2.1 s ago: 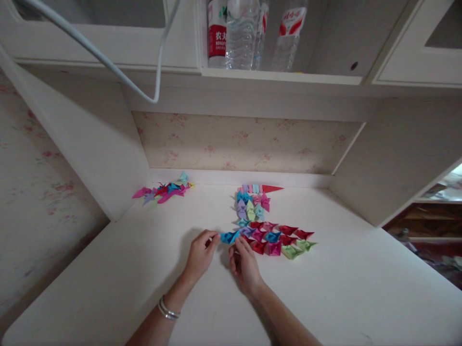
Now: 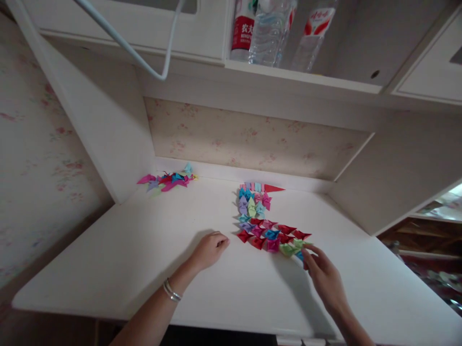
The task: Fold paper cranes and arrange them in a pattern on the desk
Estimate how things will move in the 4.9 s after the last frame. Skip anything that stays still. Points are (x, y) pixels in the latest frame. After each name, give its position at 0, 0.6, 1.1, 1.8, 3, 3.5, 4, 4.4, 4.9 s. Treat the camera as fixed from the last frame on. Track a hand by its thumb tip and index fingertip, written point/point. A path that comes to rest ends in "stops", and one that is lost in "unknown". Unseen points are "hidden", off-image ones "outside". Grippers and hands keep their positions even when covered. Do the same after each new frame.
light green paper airplane: hidden hidden hidden hidden (225, 214) (228, 215) (229, 216) (233, 216) (244, 212)
left hand: (228, 240)/(228, 249) (213, 239)/(223, 237) (195, 185)/(195, 187) (188, 170)/(190, 168) (210, 217)/(210, 217) (212, 218)/(213, 218) (213, 219)/(214, 221) (211, 212)/(213, 217) (227, 211)/(228, 209)
right hand: (303, 251)/(301, 247) (214, 231)/(210, 236) (216, 229)/(211, 232) (215, 231)/(211, 235) (237, 219)/(233, 227) (235, 219)/(229, 228) (234, 220)/(227, 235) (237, 218)/(231, 234) (245, 216)/(237, 231)

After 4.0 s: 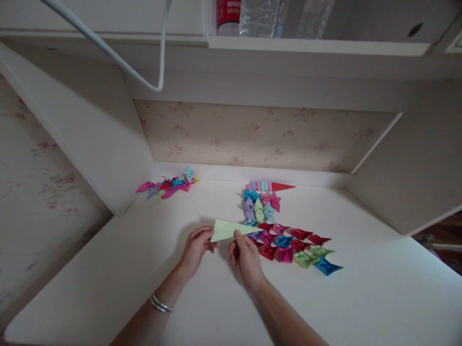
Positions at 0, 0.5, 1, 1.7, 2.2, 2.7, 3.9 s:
light green paper airplane: (230, 230) (232, 230) (237, 225) (282, 185) stops
left hand: (214, 231)/(216, 233) (211, 223)/(214, 228) (229, 222)/(230, 219) (275, 184)/(276, 185) (279, 184)/(277, 182) (277, 178)/(274, 179) (232, 240)/(225, 247)
right hand: (238, 232)/(231, 249) (242, 229)/(236, 247) (251, 226)/(243, 244) (216, 253)/(210, 266) unknown

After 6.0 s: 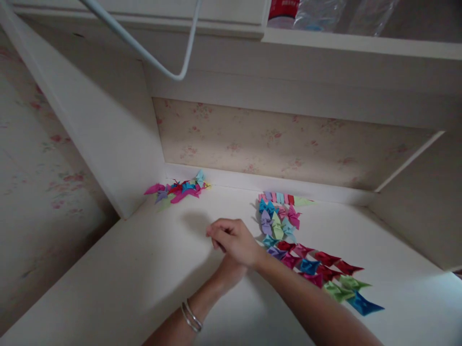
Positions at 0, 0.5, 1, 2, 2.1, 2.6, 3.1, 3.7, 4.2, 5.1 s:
light blue paper crane: (199, 178) (199, 178) (198, 173) (269, 255) (269, 254) (265, 257) (260, 259) (264, 259) (265, 257) (324, 215)
right hand: (209, 228)/(209, 241) (202, 185)/(201, 186) (203, 175)/(199, 172) (280, 258)/(279, 250) (282, 258)/(282, 245) (271, 264)/(273, 245) (263, 266)/(264, 245) (267, 264)/(264, 245) (269, 262)/(267, 246) (325, 215)/(323, 214)

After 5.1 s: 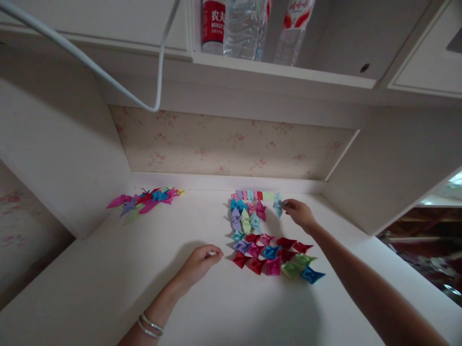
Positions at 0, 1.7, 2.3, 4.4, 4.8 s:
red paper crane: (145, 196) (145, 196) (145, 196) hidden (199, 236)
left hand: (223, 255)/(223, 256) (223, 256)/(223, 258) (219, 249)/(214, 258) unknown

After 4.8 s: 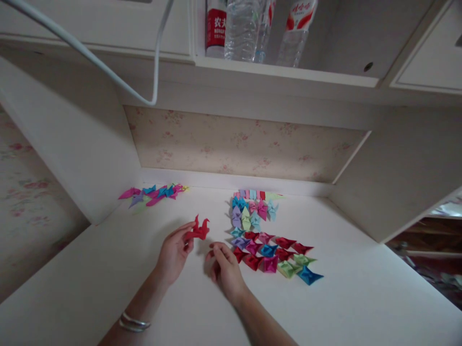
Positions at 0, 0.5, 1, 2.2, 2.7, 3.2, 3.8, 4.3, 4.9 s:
red paper crane: (200, 230) (206, 252) (215, 241) (211, 245) stops
left hand: (191, 229)/(192, 223) (199, 234)/(206, 236) (209, 258)/(207, 249) (206, 239)/(210, 238) (208, 239)/(210, 240) (207, 239)/(210, 241) (208, 240)/(211, 244) stops
right hand: (216, 246)/(210, 250) (215, 248)/(210, 253) (222, 245)/(227, 247) (216, 250)/(215, 240) (217, 249)/(217, 241) (217, 249)/(217, 238) (216, 250)/(220, 235) (216, 250)/(216, 240) (216, 250)/(216, 239)

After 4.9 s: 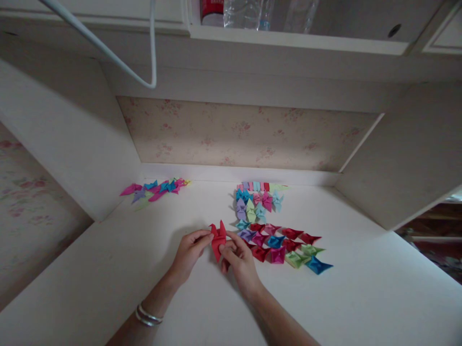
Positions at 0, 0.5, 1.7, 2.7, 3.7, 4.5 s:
red paper crane: (219, 240) (218, 240) (219, 240) (234, 228) (276, 213) (275, 208)
left hand: (214, 235)/(215, 238) (214, 235)/(215, 238) (213, 235)/(215, 236) (230, 213)/(228, 219) (275, 203)/(273, 205) (269, 198)/(266, 204)
right hand: (223, 244)/(222, 233) (223, 244)/(222, 233) (223, 244)/(223, 234) (245, 245)/(243, 229) (211, 266)/(207, 281) (209, 261)/(207, 276)

